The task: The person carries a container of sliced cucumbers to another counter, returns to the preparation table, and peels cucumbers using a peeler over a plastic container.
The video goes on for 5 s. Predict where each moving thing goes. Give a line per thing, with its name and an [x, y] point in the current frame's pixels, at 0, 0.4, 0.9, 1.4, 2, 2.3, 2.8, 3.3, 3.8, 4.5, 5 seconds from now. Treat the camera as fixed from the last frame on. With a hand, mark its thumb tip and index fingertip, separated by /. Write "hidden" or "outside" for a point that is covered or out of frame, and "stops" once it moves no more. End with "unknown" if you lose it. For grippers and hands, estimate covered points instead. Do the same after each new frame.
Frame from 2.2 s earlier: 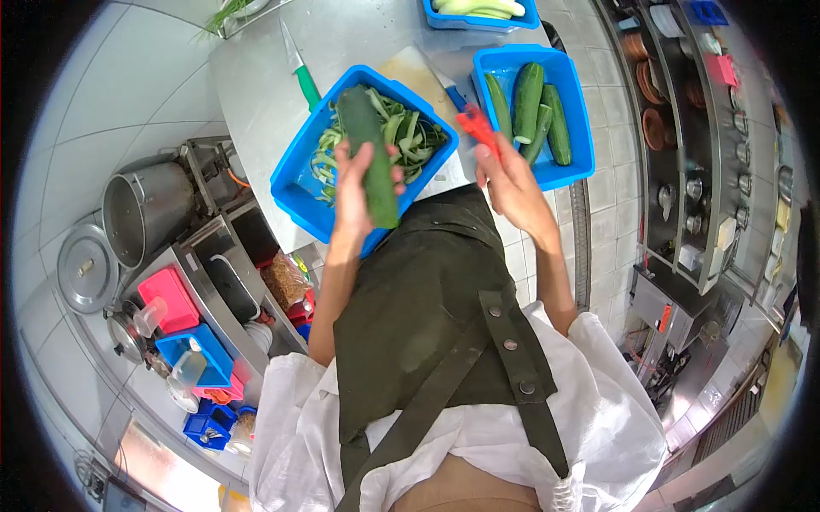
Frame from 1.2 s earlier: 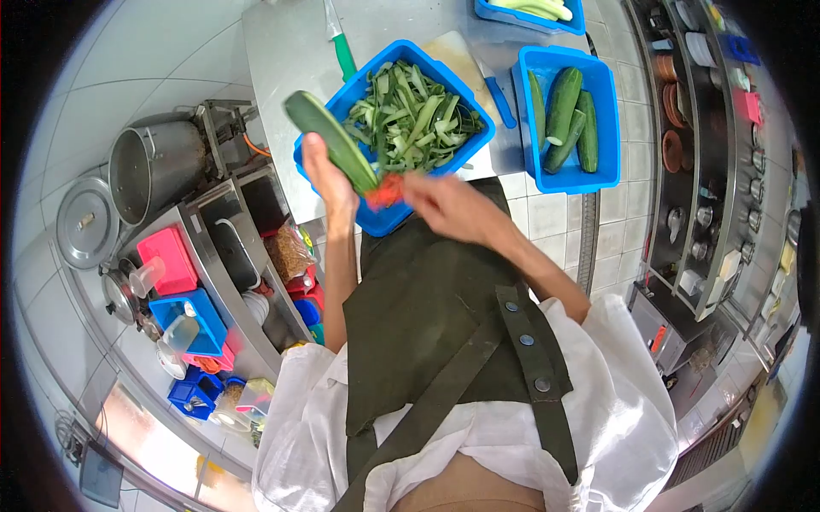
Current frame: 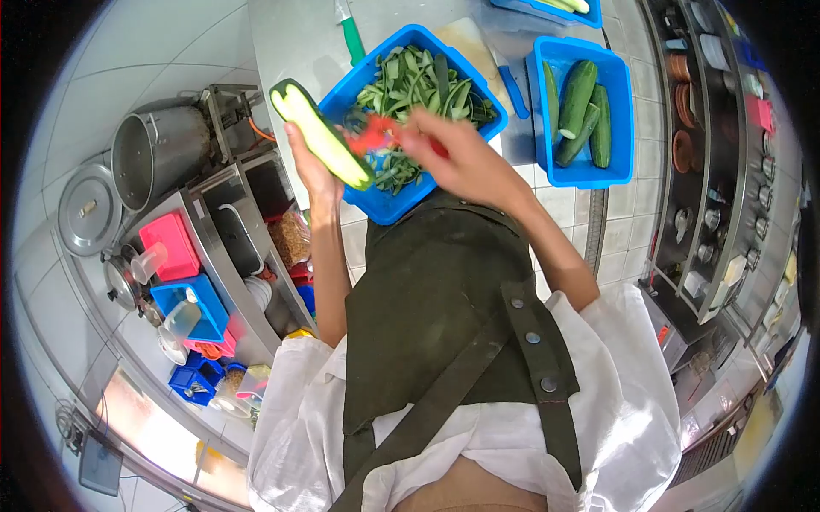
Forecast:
cucumber: [322, 134] [306, 128] [309, 123] [306, 129] [324, 136] [295, 135] [306, 132] [314, 141] [344, 148] [302, 138] [328, 143]
red peeler: [388, 136] [399, 184] [406, 167] [393, 157] [336, 92] [401, 190] [398, 180] [421, 173] [381, 136] [408, 201] [376, 140]
left hand: [279, 128]/[315, 108] [265, 127]/[297, 109] [269, 116]/[307, 97] [269, 123]/[306, 103] [280, 125]/[312, 102] [252, 134]/[291, 110] [268, 128]/[304, 105] [272, 136]/[299, 117] [299, 127]/[323, 108] [262, 130]/[283, 106] [285, 128]/[314, 100]
right hand: [407, 140]/[412, 143] [410, 179]/[413, 175] [418, 162]/[420, 159] [406, 159]/[410, 158] [363, 112]/[368, 111] [415, 187]/[420, 185] [412, 175]/[412, 170] [431, 172]/[433, 167] [398, 141]/[399, 139] [414, 192]/[412, 188] [394, 153]/[398, 151]

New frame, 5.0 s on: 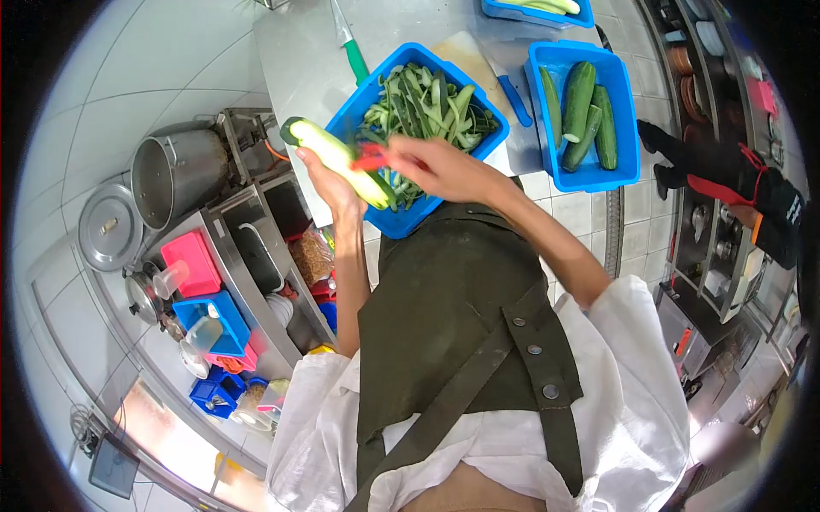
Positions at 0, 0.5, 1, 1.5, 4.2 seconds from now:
cucumber: [337, 163] [346, 162] [330, 162] [323, 159] [347, 196]
red peeler: [381, 157] [340, 118] [348, 141] [406, 159] [426, 184]
left hand: [295, 149]/[322, 121] [298, 145]/[330, 121] [286, 151]/[309, 136] [275, 150]/[310, 119] [324, 176]/[342, 166]
right hand: [398, 168]/[402, 167] [363, 130]/[362, 123] [370, 150]/[374, 148] [421, 168]/[419, 161] [590, 299]/[607, 287]

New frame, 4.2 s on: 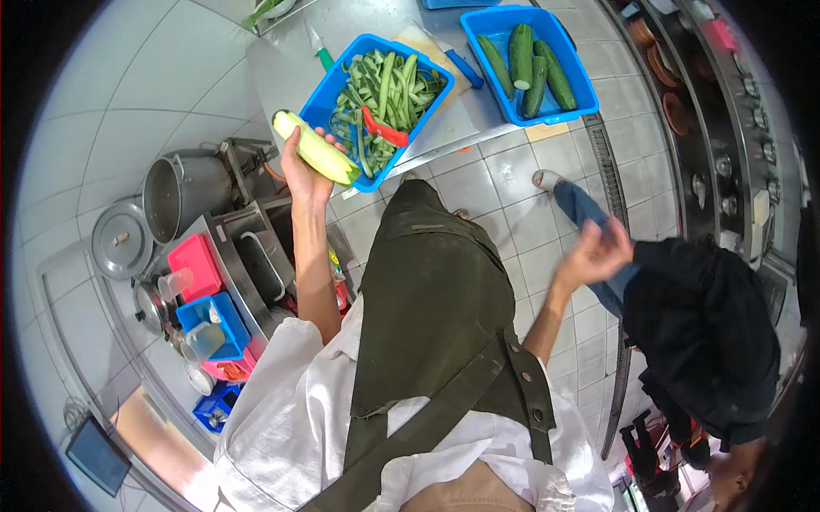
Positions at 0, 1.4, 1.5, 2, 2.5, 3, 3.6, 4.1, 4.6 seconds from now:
cucumber: [315, 147] [347, 74] [355, 72] [314, 64] [281, 61] [280, 68] [299, 75] [287, 73] [293, 81]
red peeler: [383, 129] [422, 163] [420, 155] [352, 91] [339, 142] [342, 129] [330, 112] [335, 127] [335, 106]
left hand: [294, 128]/[310, 123] [351, 45]/[368, 55] [351, 47]/[374, 56] [316, 43]/[327, 45] [273, 41]/[285, 45] [269, 49]/[277, 53] [280, 59]/[298, 60] [264, 59]/[290, 51] [265, 64]/[297, 54]
right hand: [577, 219]/[593, 202] [413, 181]/[432, 154] [414, 177]/[431, 151] [365, 111]/[369, 98] [354, 154]/[354, 145] [357, 142]/[357, 133] [345, 133]/[345, 122] [350, 140]/[349, 129] [345, 129]/[348, 119]

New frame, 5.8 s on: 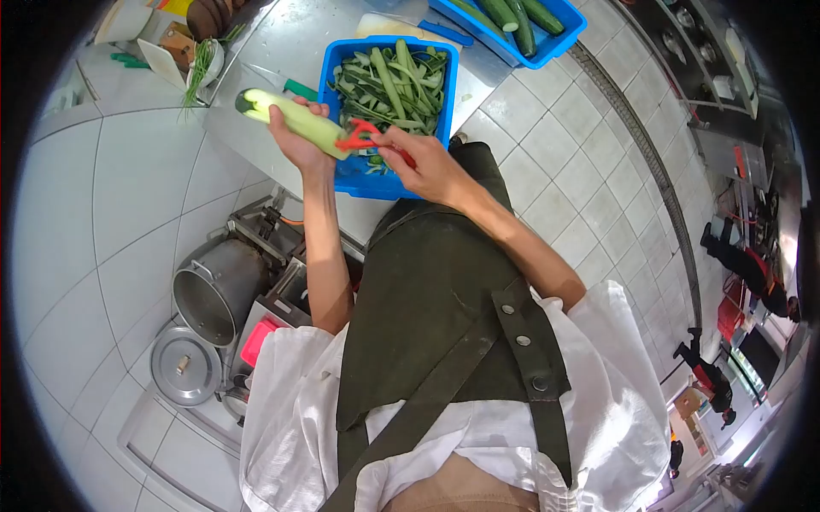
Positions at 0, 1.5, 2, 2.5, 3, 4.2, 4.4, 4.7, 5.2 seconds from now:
cucumber: [295, 123] [293, 169] [347, 203] [347, 207] [349, 205] [346, 195] [345, 197] [346, 209] [347, 195]
red peeler: [368, 140] [438, 140] [362, 135] [387, 109] [369, 134] [377, 118] [380, 108] [370, 139] [396, 105]
left hand: [267, 112]/[293, 99] [263, 151]/[297, 127] [336, 175]/[353, 160] [342, 179]/[353, 171] [339, 171]/[367, 177] [342, 166]/[366, 173] [343, 177]/[366, 177] [343, 172]/[364, 180] [342, 169]/[365, 181]
right hand: [385, 157]/[382, 148] [454, 152]/[449, 129] [362, 133]/[394, 116] [370, 116]/[402, 103] [369, 122]/[397, 109] [377, 112]/[400, 104] [378, 114]/[402, 105] [369, 126]/[396, 116] [384, 116]/[410, 106]

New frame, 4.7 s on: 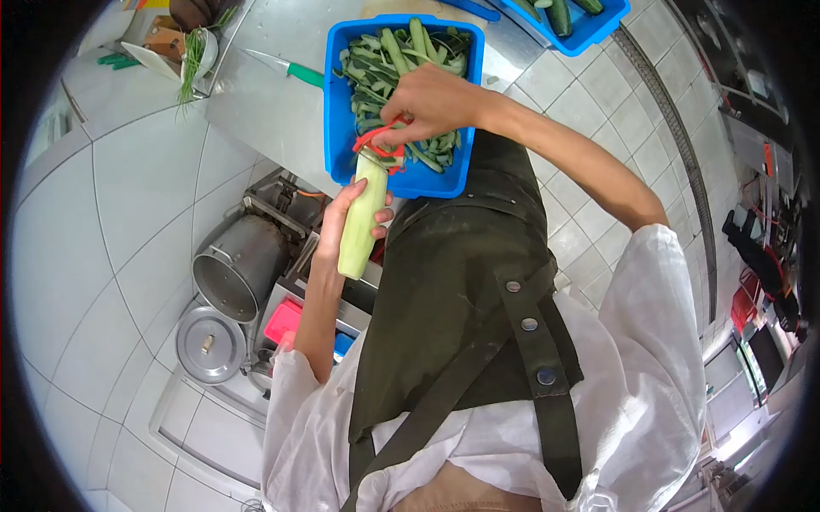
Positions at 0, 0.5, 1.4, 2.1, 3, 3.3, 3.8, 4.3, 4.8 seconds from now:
cucumber: [363, 214] [362, 202] [364, 209] [363, 218] [355, 207] [358, 222] [360, 215] [352, 221] [333, 221]
red peeler: [384, 141] [413, 99] [391, 142] [384, 141] [416, 132] [417, 106] [402, 121] [384, 142] [416, 104]
left hand: [357, 176]/[380, 181] [355, 175]/[382, 184] [383, 201]/[380, 183] [367, 198]/[370, 183] [361, 201]/[362, 176] [363, 219]/[368, 187] [377, 211]/[363, 180] [330, 198]/[383, 184] [309, 211]/[359, 181]
right hand: [383, 128]/[413, 111] [400, 114]/[429, 97] [389, 136]/[421, 113] [387, 127]/[419, 110] [418, 120]/[450, 119] [409, 107]/[441, 91] [396, 113]/[437, 96] [385, 127]/[422, 113] [406, 111]/[440, 97]

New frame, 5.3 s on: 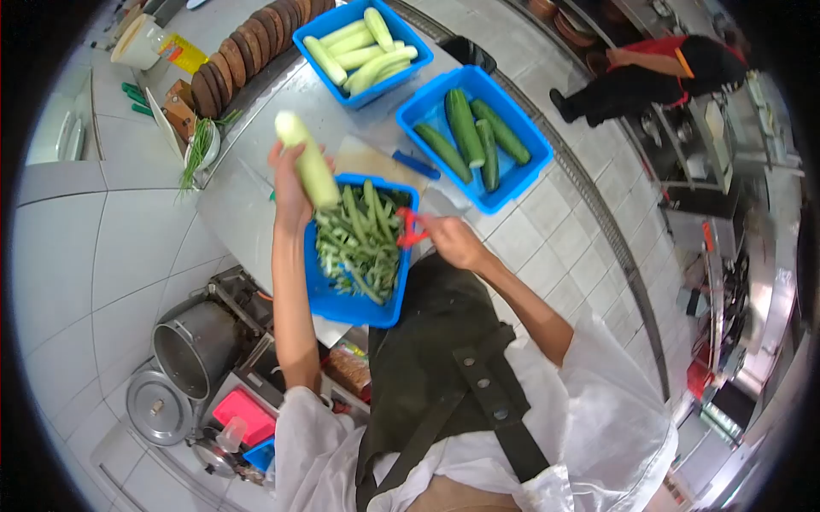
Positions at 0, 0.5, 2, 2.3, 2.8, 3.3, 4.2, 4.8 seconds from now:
cucumber: [307, 159] [365, 32] stops
red peeler: [414, 228] [452, 98] [336, 240] [319, 269] [333, 301] [297, 271] [329, 290] [317, 285]
cucumber: [464, 127] [462, 134] [314, 303] [325, 292] [315, 284] [319, 276] [285, 288] [286, 286]
left hand: [299, 143]/[298, 138] [382, 75]/[355, 76] [290, 313]/[304, 294] [293, 303]/[316, 280] [285, 291]/[297, 271] [280, 290]/[295, 260] [252, 306]/[271, 276] [252, 299]/[274, 271]
right hand: [419, 224]/[432, 234] [448, 126]/[463, 107] [349, 259]/[346, 234] [331, 263]/[325, 261] [349, 297]/[349, 290] [318, 275]/[317, 269] [343, 289]/[342, 281] [334, 287]/[332, 279]

